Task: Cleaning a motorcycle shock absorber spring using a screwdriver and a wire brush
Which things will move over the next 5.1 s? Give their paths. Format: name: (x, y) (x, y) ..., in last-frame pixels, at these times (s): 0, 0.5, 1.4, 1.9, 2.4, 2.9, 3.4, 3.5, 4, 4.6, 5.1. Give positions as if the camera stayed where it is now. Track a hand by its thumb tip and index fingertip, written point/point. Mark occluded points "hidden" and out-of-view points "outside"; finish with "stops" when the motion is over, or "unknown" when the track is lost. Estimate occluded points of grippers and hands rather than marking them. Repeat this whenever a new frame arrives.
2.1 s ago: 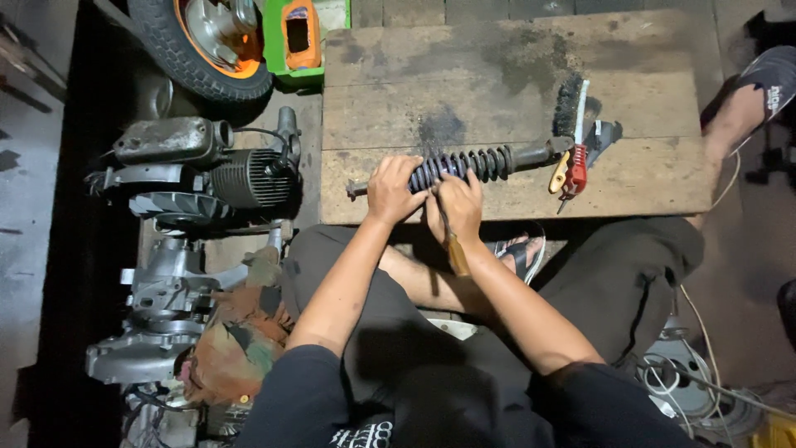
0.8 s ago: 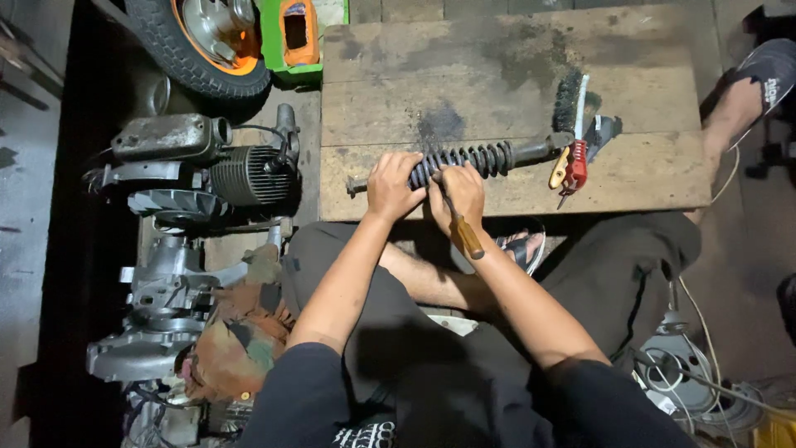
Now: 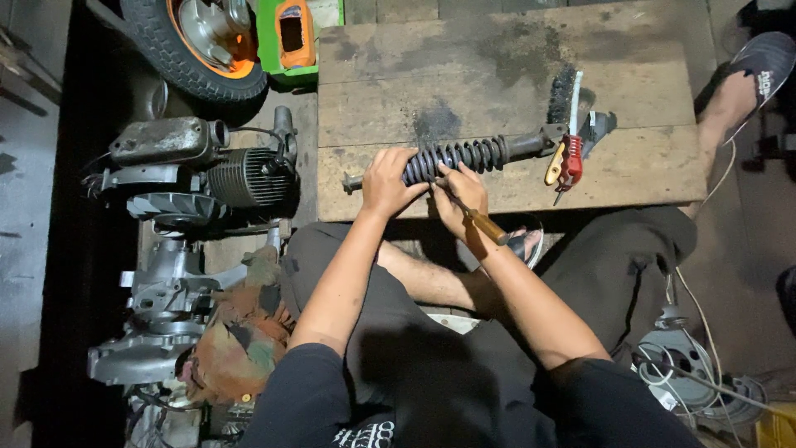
screwdriver with amber handle: (471, 214) (467, 214) (456, 224) (443, 211) (437, 198) (434, 207) (429, 213) (428, 209) (430, 213) (417, 192) (425, 211)
left hand: (425, 186)/(417, 152) (425, 180)/(413, 145) (424, 181)/(411, 147) (418, 177)/(411, 147) (418, 171)/(410, 148) (415, 175)/(410, 149) (416, 172)/(409, 151) (414, 173)/(408, 151) (415, 173)/(410, 149) (406, 172)/(408, 151) (410, 177)/(409, 147)
right hand: (436, 185)/(439, 184) (428, 169)/(433, 173) (429, 182)/(432, 187) (418, 170)/(422, 172) (418, 167)/(423, 170) (417, 170)/(420, 174) (413, 172)/(416, 172) (414, 171)/(418, 168) (412, 172)/(418, 172) (411, 166)/(418, 165) (409, 175)/(419, 176)

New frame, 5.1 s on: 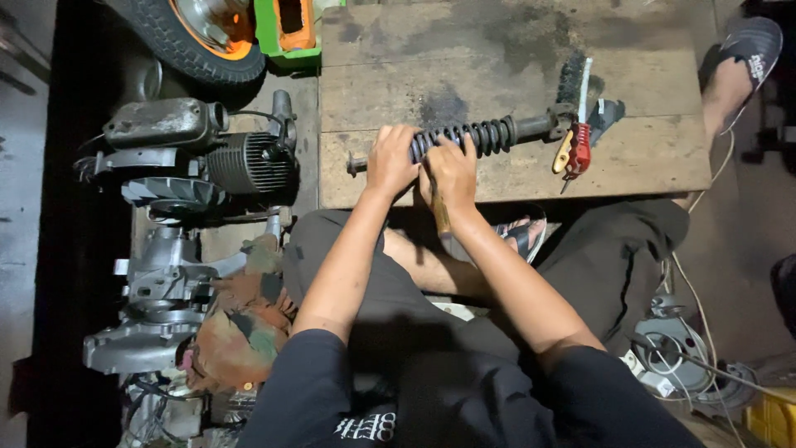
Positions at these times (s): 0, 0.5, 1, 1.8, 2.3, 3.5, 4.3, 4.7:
screwdriver with amber handle: (435, 199) (441, 203) (438, 122) (472, 133) (492, 115) (463, 178) (610, 97) (600, 105)
left hand: (417, 165)/(418, 133) (424, 167)/(418, 135) (418, 161)/(417, 127) (430, 161)/(420, 123) (437, 157)/(420, 120) stops
right hand: (420, 162)/(429, 162) (425, 171)/(430, 169) (422, 138)/(433, 140) (437, 132)/(438, 130) (440, 122)/(444, 119) (434, 143)/(436, 141) (591, 125)/(607, 116) (572, 132)/(590, 123)

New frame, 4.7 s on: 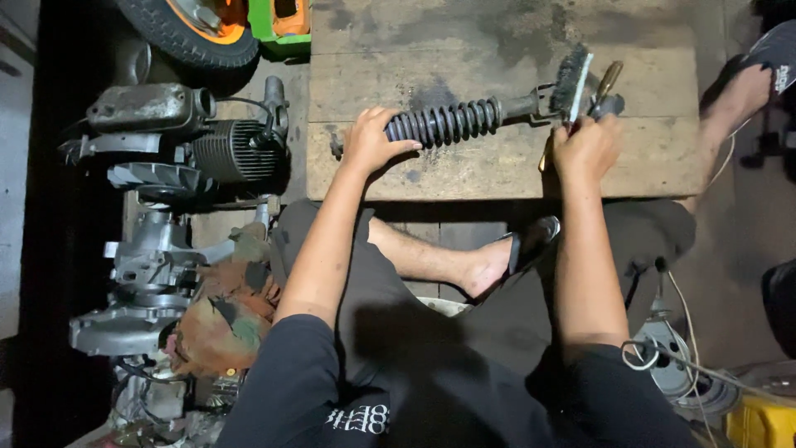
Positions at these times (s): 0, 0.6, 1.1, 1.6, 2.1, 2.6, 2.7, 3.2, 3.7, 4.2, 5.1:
wire brush with red handle: (573, 115) (485, 95) (435, 128) (431, 143) (436, 156) (439, 162) (435, 146) (437, 155) (453, 167) (435, 176) (419, 139)
left hand: (419, 151)/(401, 114) (419, 152)/(404, 115) (414, 156)/(400, 115) (408, 156)/(400, 121) (410, 155)/(401, 118) (410, 157)/(400, 118) (409, 158)/(400, 118) (410, 157)/(400, 119) (411, 156)/(400, 118) (405, 157)/(396, 126) (407, 154)/(392, 133)
right hand: (562, 132)/(581, 123) (471, 133)/(497, 106) (436, 142)/(448, 140) (432, 154)/(436, 154) (433, 168)/(441, 172) (436, 177)/(443, 185) (434, 157)/(441, 165) (437, 166)/(446, 175) (451, 181)/(463, 188) (434, 185)/(445, 194) (427, 164)/(424, 121)

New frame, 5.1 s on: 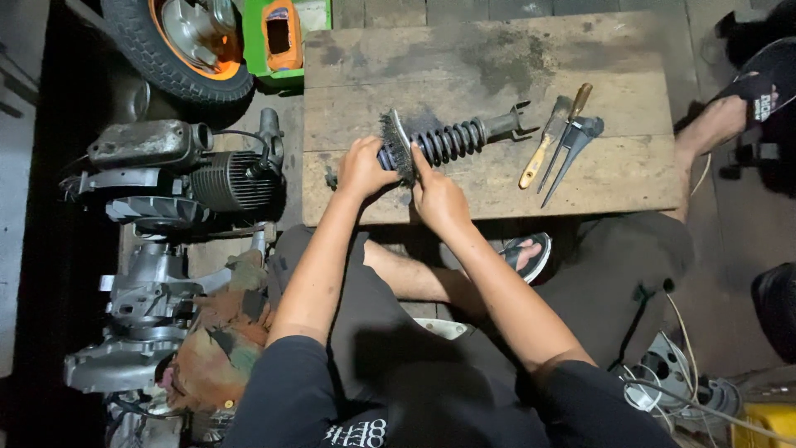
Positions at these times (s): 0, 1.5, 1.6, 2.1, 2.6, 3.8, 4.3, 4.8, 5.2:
coil spring shock absorber: (433, 147) (432, 149) (434, 150) (431, 150) (434, 147) (429, 143) (428, 147) (418, 144) (416, 143)
wire brush with red handle: (409, 162) (414, 182) (410, 166) (415, 173) (420, 172) (408, 173) (408, 180) (402, 173) (397, 164)
left hand: (399, 177)/(384, 157) (398, 179)/(384, 158) (400, 178)/(385, 158) (400, 177)/(384, 150) (397, 178)/(382, 158) (396, 169)/(381, 147) (393, 172)/(382, 148) (391, 164)/(379, 144) (384, 162)/(378, 148)
right hand: (418, 185)/(413, 146) (428, 207)/(418, 169) (420, 189)/(411, 153) (425, 193)/(420, 158) (430, 195)/(420, 158) (416, 189)/(410, 153) (415, 197)/(411, 163) (406, 191)/(404, 158) (401, 182)/(401, 144)

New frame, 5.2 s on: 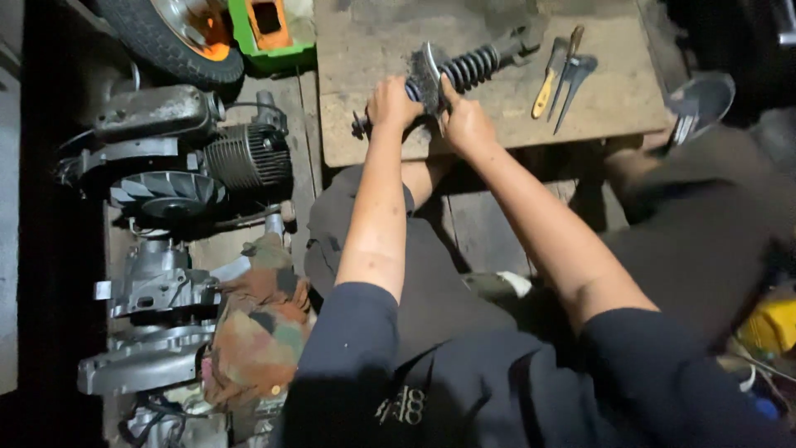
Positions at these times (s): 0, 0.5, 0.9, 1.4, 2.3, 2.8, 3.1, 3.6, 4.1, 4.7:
wire brush with red handle: (439, 95) (443, 91) (452, 92) (464, 91) (455, 87) (456, 91) (462, 108) stops
left hand: (418, 103)/(409, 92) (421, 102)/(406, 74) (423, 108)/(408, 88) (433, 113)/(416, 90) (424, 114)/(411, 86) (429, 113)/(415, 89) (430, 114)/(418, 88) (428, 116)/(416, 90) (429, 115)/(414, 98) (430, 118)/(418, 97)
right hand: (445, 112)/(442, 74) (453, 105)/(444, 69) (461, 103)/(454, 74) (473, 111)/(463, 77) (462, 109)/(455, 71) (463, 110)/(454, 73) (471, 130)/(462, 92) stops

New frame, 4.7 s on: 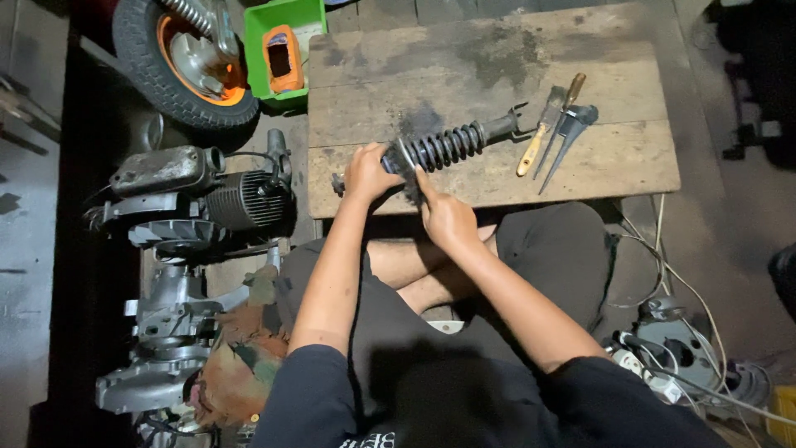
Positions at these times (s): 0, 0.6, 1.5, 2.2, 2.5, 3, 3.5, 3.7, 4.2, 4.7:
coil spring shock absorber: (432, 152) (434, 148) (434, 148) (434, 149) (434, 149) (433, 145) (429, 138) stops
wire brush with red handle: (420, 184) (420, 184) (421, 183) (418, 181) (416, 166) (409, 157) (406, 149) (412, 162) stops
left hand: (400, 180)/(390, 159) (402, 179)/(387, 160) (405, 179)/(389, 155) (401, 178)/(388, 154) (402, 182)/(386, 148) (376, 136)/(375, 149) (370, 130)/(363, 126) (368, 119)/(371, 131) (371, 123)/(369, 130) (367, 123)/(366, 128)
right hand: (427, 204)/(417, 167) (428, 204)/(418, 165) (429, 204)/(419, 165) (425, 200)/(416, 162) (425, 186)/(416, 149) (419, 176)/(411, 140) (411, 167)/(404, 129) (422, 184)/(410, 142) (417, 178)/(408, 140) (417, 180)/(407, 142)

